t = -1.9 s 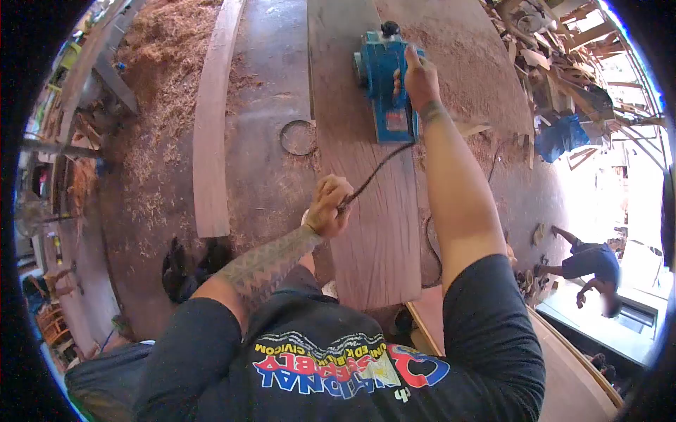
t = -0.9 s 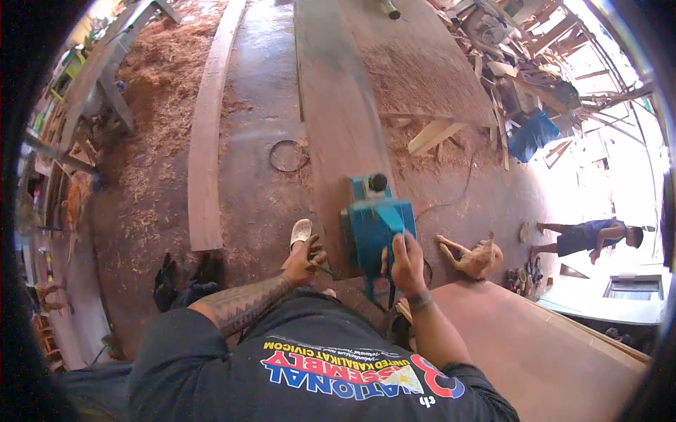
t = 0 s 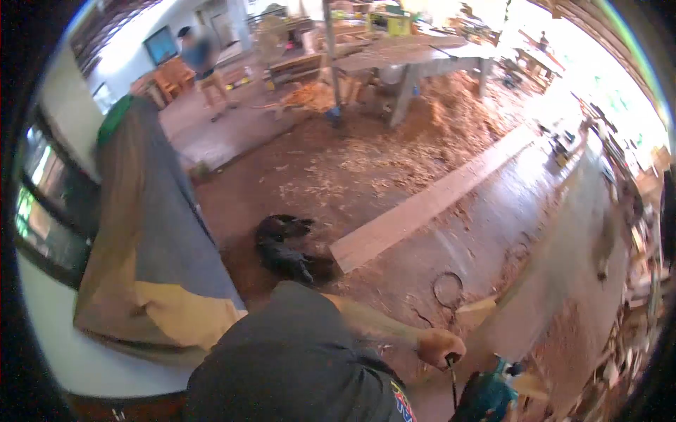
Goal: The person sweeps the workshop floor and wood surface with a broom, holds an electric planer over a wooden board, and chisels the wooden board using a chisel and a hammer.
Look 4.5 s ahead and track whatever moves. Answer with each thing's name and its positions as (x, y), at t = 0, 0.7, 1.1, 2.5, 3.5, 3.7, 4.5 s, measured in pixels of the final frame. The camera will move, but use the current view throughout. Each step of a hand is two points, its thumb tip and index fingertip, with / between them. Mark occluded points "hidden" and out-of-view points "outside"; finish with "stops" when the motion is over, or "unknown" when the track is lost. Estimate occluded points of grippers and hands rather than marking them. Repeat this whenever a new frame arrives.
teal electric planer: (490, 392) outside outside (334, 388) hidden hidden hidden
left hand: (445, 367)/(452, 359) outside outside (486, 339)/(503, 347) (576, 272)/(585, 276) (524, 303)/(538, 317) (564, 256)/(574, 254)
right hand: (505, 386)/(494, 387) outside outside (342, 384)/(336, 383) (358, 320)/(346, 317) (364, 346)/(352, 343) (377, 364)/(368, 360)

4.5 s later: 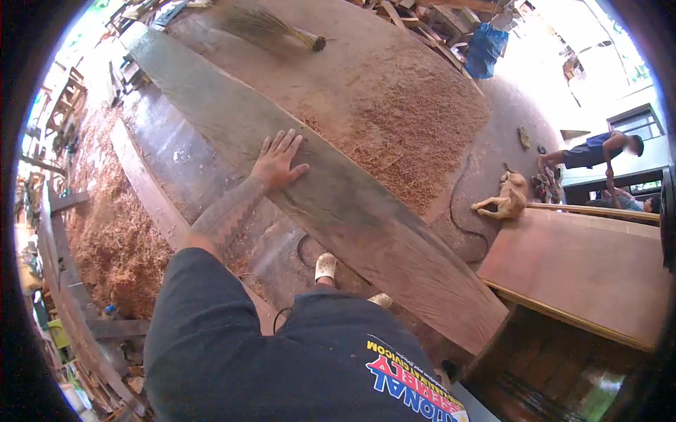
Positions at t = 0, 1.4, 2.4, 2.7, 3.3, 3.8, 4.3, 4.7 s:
teal electric planer: hidden (427, 175) (419, 149) stops
left hand: (305, 167)/(297, 136) (304, 399)/(302, 399) (193, 288)/(196, 288) (162, 252)/(166, 252) (130, 217)/(135, 219) (89, 145)/(91, 148) (95, 144)/(98, 142) (90, 98)/(91, 102)
right hand: (446, 372)/(443, 375) (434, 162)/(437, 162) (220, 199)/(223, 185) (183, 163)/(187, 158) (111, 118)/(116, 114) (111, 89)/(116, 86) (103, 59)/(106, 57) (113, 45)/(117, 42)

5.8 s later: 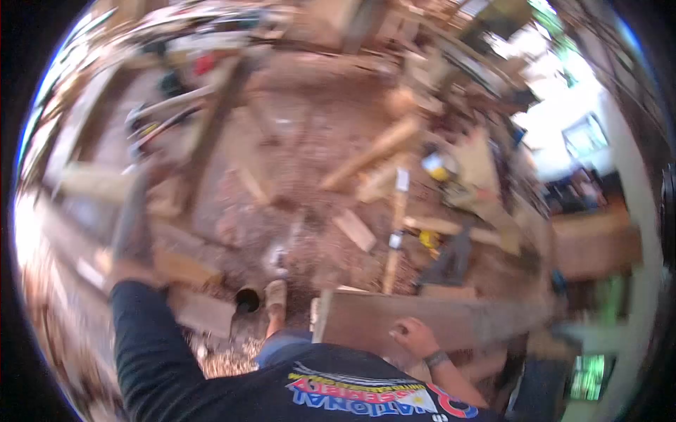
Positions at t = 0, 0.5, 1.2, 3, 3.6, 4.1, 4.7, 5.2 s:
claw hammer with orange and black handle: (161, 128) (161, 128) hidden outside (465, 406) (490, 393) (542, 351) (557, 318)
chisel with teal handle: hidden hidden hidden (590, 336) (589, 307) (592, 322) (562, 304) (565, 300)
left hand: (163, 159)/(161, 155) (173, 132)/(175, 121) (184, 100)/(180, 90) (567, 353)/(568, 345) (583, 314)/(583, 310) (598, 319)/(596, 318) (568, 299)/(566, 299) (569, 294)/(567, 294)
right hand: (393, 336)/(397, 328) (391, 355)/(395, 355) (386, 365)/(390, 365) outside (466, 413)/(461, 416) (488, 400)/(487, 403) (539, 352)/(538, 355) (557, 320)/(555, 322)

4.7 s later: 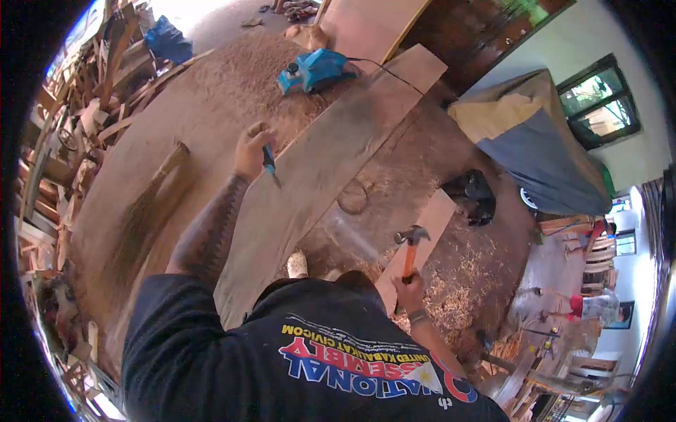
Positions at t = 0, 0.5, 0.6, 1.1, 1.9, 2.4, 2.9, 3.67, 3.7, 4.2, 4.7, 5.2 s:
claw hammer with orange and black handle: (410, 258) (383, 138) (381, 132) (367, 133) (368, 132) (367, 132) (367, 132) (391, 59) (385, 63) (382, 68) (393, 77) (388, 66)
chisel with teal handle: (269, 166) (286, 132) (299, 109) (327, 96) (322, 106) (323, 105) (322, 106) (327, 89) (327, 89) (330, 88) (332, 94) (332, 94)
left hand: (270, 130)/(268, 139) (279, 100)/(280, 108) (301, 84)/(296, 90) (335, 76)/(336, 82) (341, 87)/(339, 84) (340, 89)/(344, 86) (340, 85)/(338, 91) (344, 93)/(338, 91) stops
right hand: (393, 278)/(401, 278) (385, 146)/(391, 150) (382, 136)/(386, 141) (372, 138)/(378, 139) (371, 136)/(378, 137) (371, 137)/(378, 137) (371, 137)/(380, 137) (386, 65)/(381, 62) (384, 69)/(378, 66) (382, 69)/(374, 69) (391, 77)/(386, 80) (384, 65)/(378, 66)

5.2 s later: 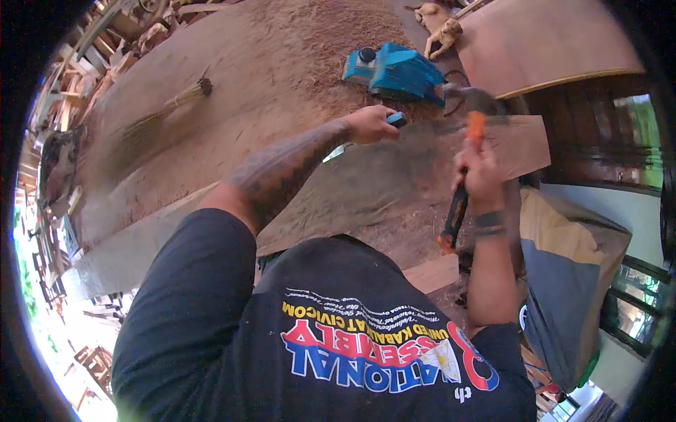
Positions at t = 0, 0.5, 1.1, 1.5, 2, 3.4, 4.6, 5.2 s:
claw hammer with orange and black handle: (472, 145) (464, 168) (435, 193) (425, 193) (421, 185) (405, 218) stops
chisel with teal handle: (380, 126) (360, 123) (290, 101) (265, 111) (221, 134) (305, 128) (393, 228) (405, 190)
left hand: (397, 139)/(391, 131) (372, 146)/(367, 133) (291, 59)/(288, 66) (261, 71)/(258, 81) (174, 87)/(197, 90) (231, 103)/(264, 108) (405, 184)/(420, 171) (380, 186)/(409, 153)
right hand: (467, 139)/(460, 133) (461, 166)/(455, 161) (431, 193)/(428, 191) (421, 194)/(417, 194) (417, 189)/(419, 194) (373, 185)/(382, 166) (398, 192)/(393, 187) (407, 211)/(405, 207)

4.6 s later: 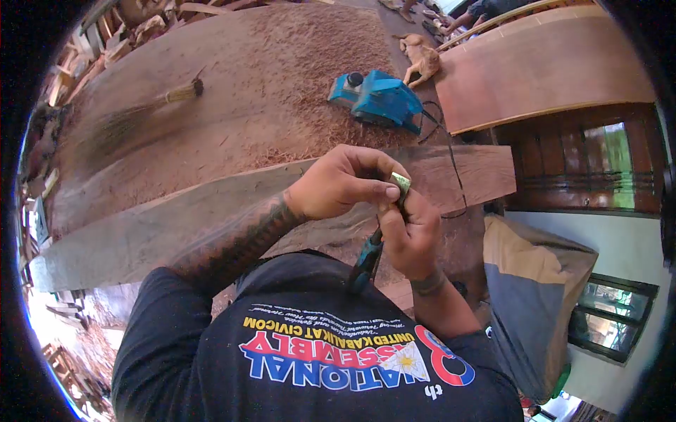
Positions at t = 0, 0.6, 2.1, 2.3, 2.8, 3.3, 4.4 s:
chisel with teal handle: (379, 232) (394, 197) (399, 238) (400, 238) (399, 237) (408, 248) (352, 211)
left hand: (394, 192)/(405, 182) (379, 187)/(402, 164) (397, 228)/(405, 202) (398, 229)/(406, 206) (400, 206)/(406, 207) (411, 256)/(416, 235) (355, 211)/(369, 211)
right hand: (384, 201)/(379, 196) (393, 217)/(388, 215) (377, 271)/(386, 251) (376, 270)/(386, 250) (384, 261)/(388, 244) (392, 276)/(386, 263) (352, 245)/(349, 212)

